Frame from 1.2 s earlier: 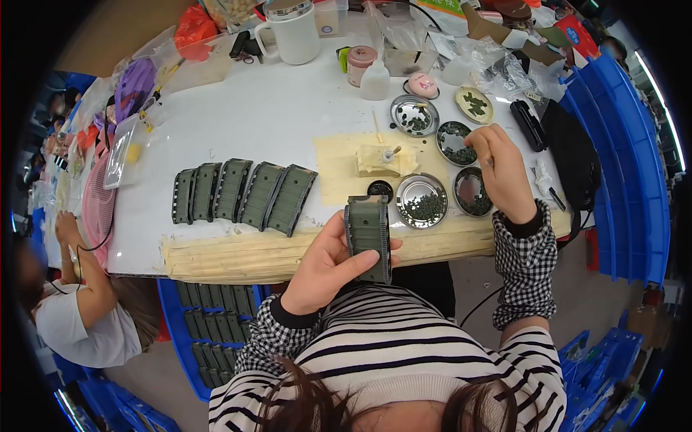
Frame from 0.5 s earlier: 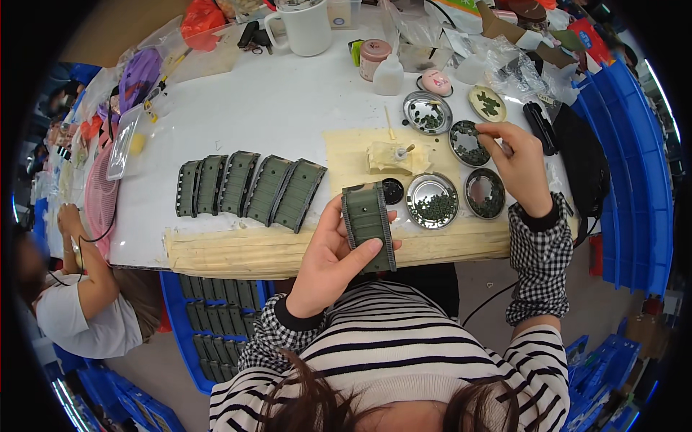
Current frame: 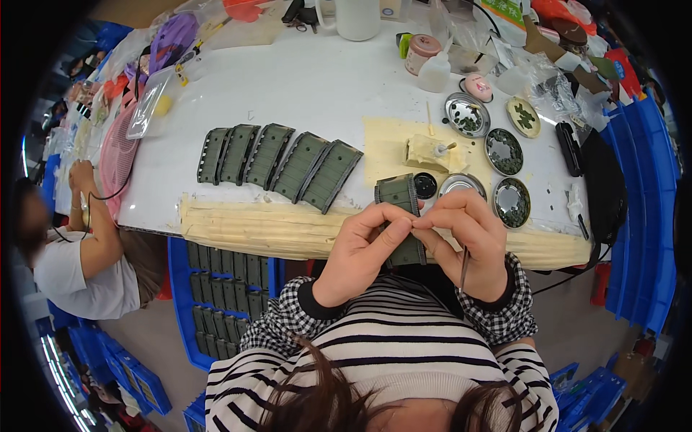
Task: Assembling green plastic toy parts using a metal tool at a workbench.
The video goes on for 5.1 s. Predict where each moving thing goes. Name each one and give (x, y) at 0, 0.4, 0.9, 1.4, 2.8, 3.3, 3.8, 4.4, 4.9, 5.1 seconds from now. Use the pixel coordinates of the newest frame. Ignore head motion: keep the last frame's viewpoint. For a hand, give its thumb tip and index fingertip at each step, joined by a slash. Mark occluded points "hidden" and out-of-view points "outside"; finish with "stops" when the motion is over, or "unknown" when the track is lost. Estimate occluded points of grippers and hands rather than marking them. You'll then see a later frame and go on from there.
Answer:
curved green plastic toy panel: (400, 216) (398, 221) (408, 226) (409, 229) (407, 231) (418, 232) (411, 231) (415, 231) (401, 241) (400, 242)
metal tweezers: (465, 266) (477, 250) (456, 258) (447, 269) (507, 216) (485, 288) (469, 296) (463, 296) (446, 277) (438, 279)
left hand: (401, 223)/(413, 225) (402, 234)/(369, 160) (407, 244)/(392, 176) (407, 246)/(398, 181) (411, 245)/(416, 201) (428, 246)/(433, 237) (417, 237)/(423, 240) (419, 245)/(421, 246) (410, 251)/(375, 175) (407, 251)/(375, 177)
right hand: (420, 231)/(425, 215) (442, 203)/(452, 194) (441, 207)/(448, 196) (442, 221)/(441, 200) (519, 208)/(517, 199) (461, 243)/(462, 228) (433, 250)/(438, 231) (432, 251)/(436, 236) (430, 228)/(427, 210) (431, 231)/(422, 211)

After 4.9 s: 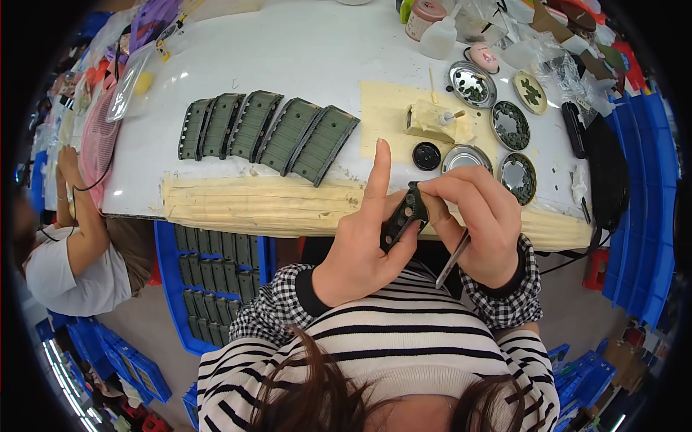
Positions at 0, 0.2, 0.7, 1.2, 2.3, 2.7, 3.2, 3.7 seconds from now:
curved green plastic toy panel: (403, 217) (402, 218) (405, 215) (402, 196) (388, 223) (390, 224) (374, 193) (390, 213)
metal tweezers: (453, 258) (445, 260) (445, 268) (510, 157) (516, 213) (516, 213) (478, 153) (495, 225)
thin glue applicator pin: (458, 114) (458, 114) (458, 114) (458, 114) (437, 170) (437, 171) (459, 113) (428, 186)
left hand: (411, 227)/(375, 142) (409, 227)/(374, 145) (405, 226)/(376, 146) (405, 204)/(398, 145) (382, 182)/(421, 170) (382, 182)/(421, 172) (375, 204)/(368, 148) (379, 218)/(407, 168)
right hand: (435, 203)/(434, 183) (436, 206)/(428, 184) (427, 209)/(421, 185) (479, 124)/(483, 110) (455, 166)/(454, 158) (458, 163)/(455, 155) (465, 117)/(472, 110) (434, 172)/(438, 165)

